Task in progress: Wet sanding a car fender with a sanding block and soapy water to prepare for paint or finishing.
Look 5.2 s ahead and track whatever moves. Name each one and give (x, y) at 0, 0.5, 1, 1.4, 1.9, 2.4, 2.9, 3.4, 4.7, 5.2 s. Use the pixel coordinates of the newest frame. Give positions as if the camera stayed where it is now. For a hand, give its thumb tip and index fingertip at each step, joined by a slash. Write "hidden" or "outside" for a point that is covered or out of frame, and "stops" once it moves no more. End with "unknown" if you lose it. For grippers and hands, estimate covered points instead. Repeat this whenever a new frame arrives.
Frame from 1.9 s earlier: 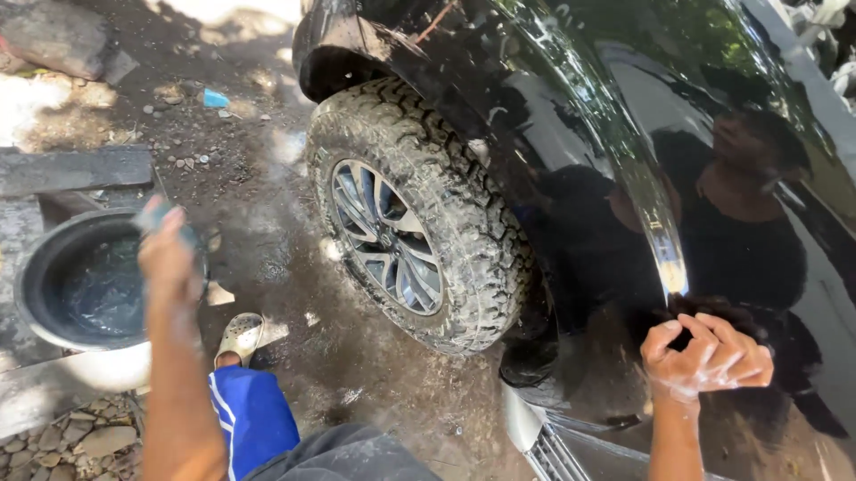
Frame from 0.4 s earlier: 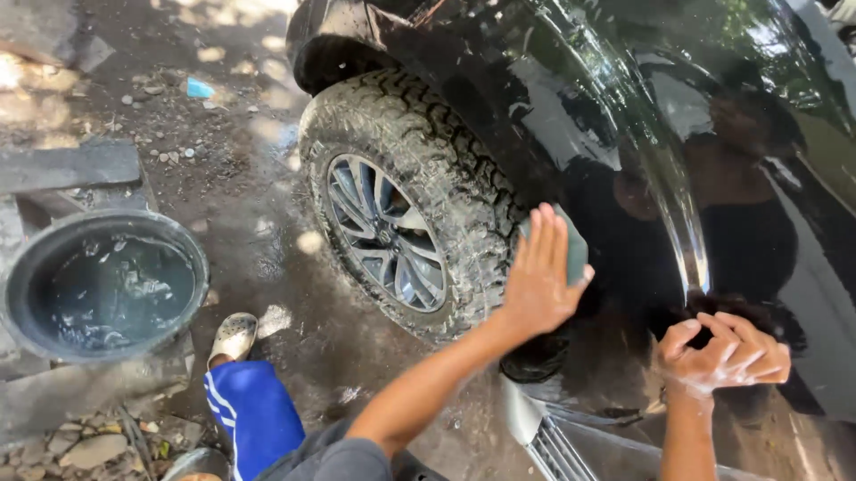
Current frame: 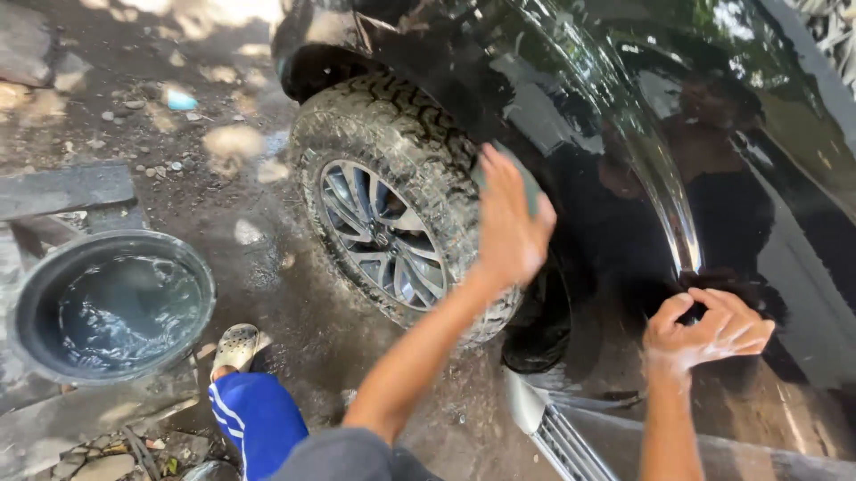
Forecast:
dark green sandpaper sheet: (516, 187) (311, 351) (276, 385) (274, 334) (271, 266) (268, 193) (424, 123) (464, 150) (541, 229) (531, 216)
left hand: (540, 204)/(499, 162) (344, 352)/(317, 333) (302, 373)/(279, 358) (255, 364)/(220, 347) (218, 303)/(191, 290) (321, 222)/(320, 212) (480, 148)/(426, 132) (474, 155)/(423, 130) (531, 278)/(532, 231) (543, 238)/(514, 189)
right hand: (688, 296)/(689, 297) outside outside outside/(1, 472) (215, 355)/(205, 338) (558, 303)/(561, 286) (691, 271)/(694, 253) (690, 260)/(689, 245) (701, 262)/(697, 251) (703, 268)/(701, 250)

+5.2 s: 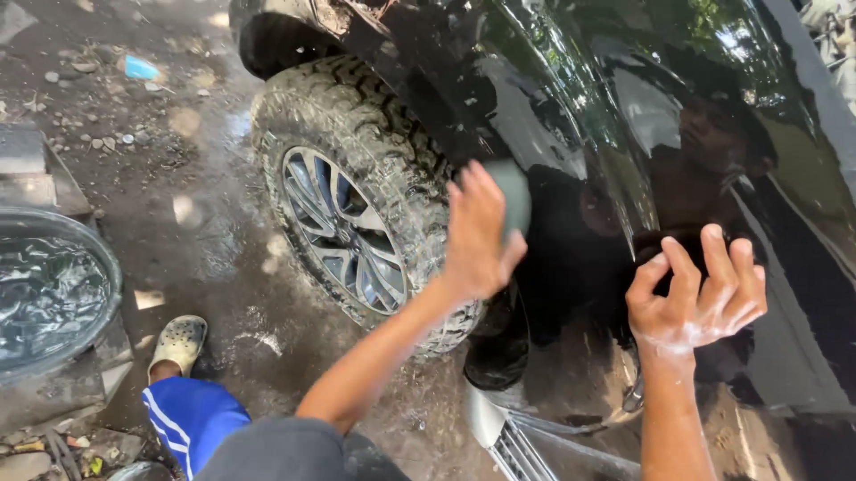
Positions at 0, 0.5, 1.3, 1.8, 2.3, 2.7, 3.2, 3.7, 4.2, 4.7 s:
dark green sandpaper sheet: (503, 198) (498, 185) (493, 155) (436, 81) (564, 270) (608, 189) (633, 195) (600, 298) (555, 278) (489, 153)
left hand: (514, 221)/(488, 168) (489, 194)/(470, 139) (477, 161)/(442, 112) (425, 87)/(388, 35) (531, 254)/(558, 223) (557, 191)/(571, 135) (584, 201)/(615, 128) (559, 273)/(588, 235) (546, 265)/(530, 216) (516, 178)/(465, 140)
right hand: (671, 256)/(671, 238) (668, 250)/(669, 234) (666, 244)/(670, 231) (665, 238)/(669, 226) (676, 245)/(678, 227) (683, 245)/(687, 234) (691, 244)/(692, 227) (693, 250)/(694, 236) (689, 251)/(688, 240) (685, 253)/(684, 239)

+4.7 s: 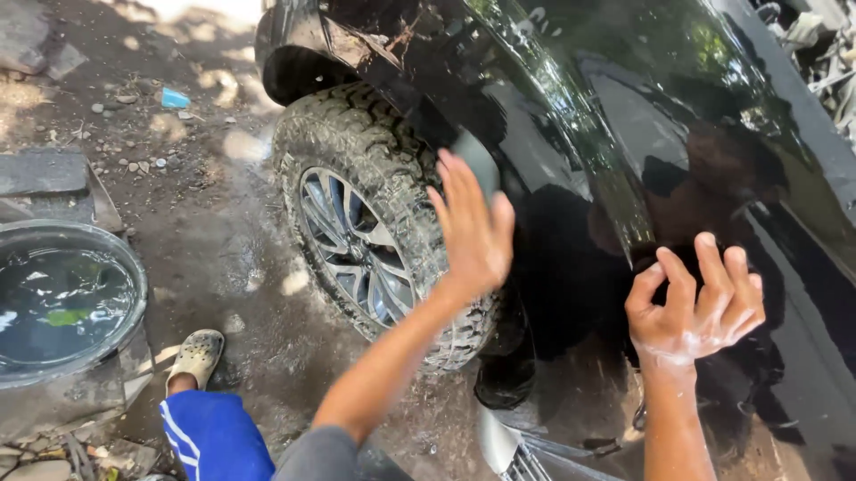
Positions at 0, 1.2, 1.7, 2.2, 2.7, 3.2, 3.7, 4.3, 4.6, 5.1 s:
dark green sandpaper sheet: (472, 167) hidden (187, 106) (427, 98) (431, 99) (506, 186) (439, 101) (339, 22) (566, 334) (629, 257)
left hand: (499, 191)/(450, 155) (119, 296)/(104, 279) (222, 157)/(228, 137) (474, 127)/(415, 102) (449, 104)/(395, 82) (496, 169)/(450, 117) (442, 114)/(395, 62) (377, 44)/(336, 8) (549, 336)/(552, 284) (567, 230)/(581, 172)
right hand: (668, 265)/(666, 250) (663, 266)/(666, 253) (664, 267)/(664, 254) (662, 265)/(660, 251) (664, 253)/(667, 242) (667, 257)/(670, 246) (667, 262)/(667, 248) (668, 258)/(671, 245) (686, 252)/(686, 243) (690, 260)/(688, 251)

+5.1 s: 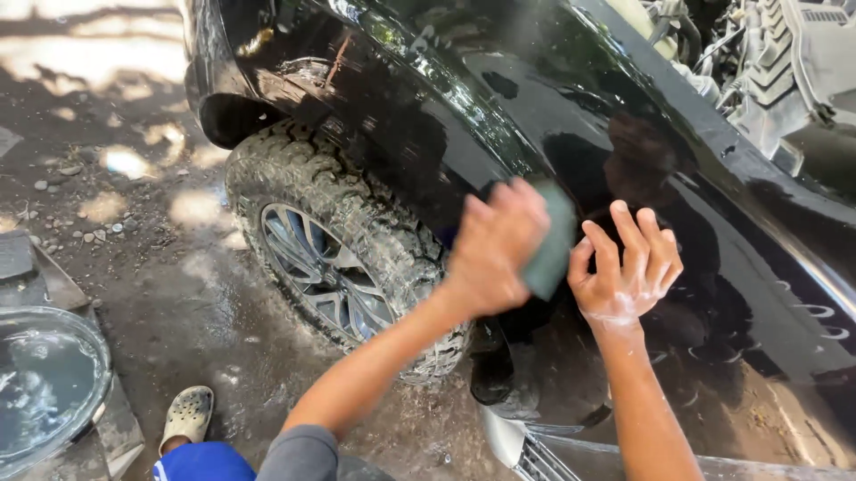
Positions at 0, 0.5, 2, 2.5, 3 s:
dark green sandpaper sheet: (546, 239) (522, 197) (442, 477) outside (555, 422)
left hand: (491, 226)/(488, 174) (493, 186)/(489, 119) (54, 307)/(68, 313) (610, 267)/(628, 233) (552, 284)/(607, 269)
right hand: (593, 232)/(589, 224) (598, 231)/(596, 225) (440, 468)/(442, 459) outside (547, 419)/(547, 415)

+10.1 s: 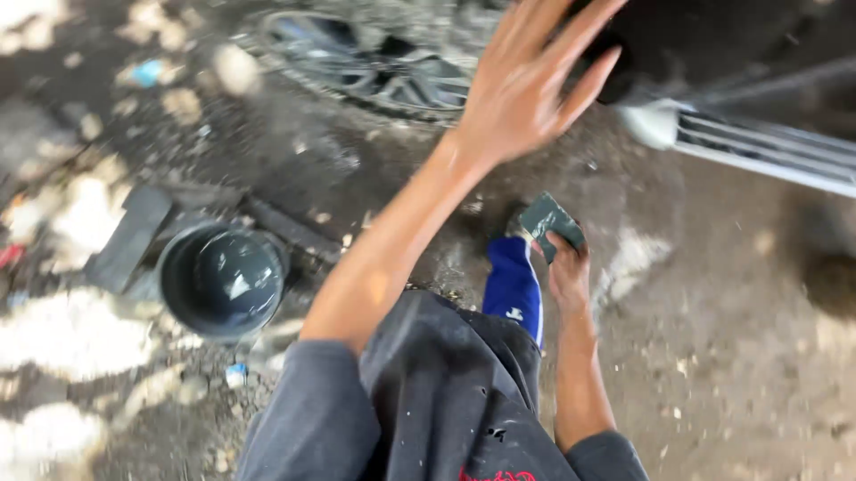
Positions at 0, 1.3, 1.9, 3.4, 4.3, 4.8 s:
dark green sandpaper sheet: (551, 224) outside outside outside outside outside
left hand: (564, 87)/(548, 19) outside outside outside outside outside
right hand: (548, 233)/(558, 216) outside outside outside outside outside

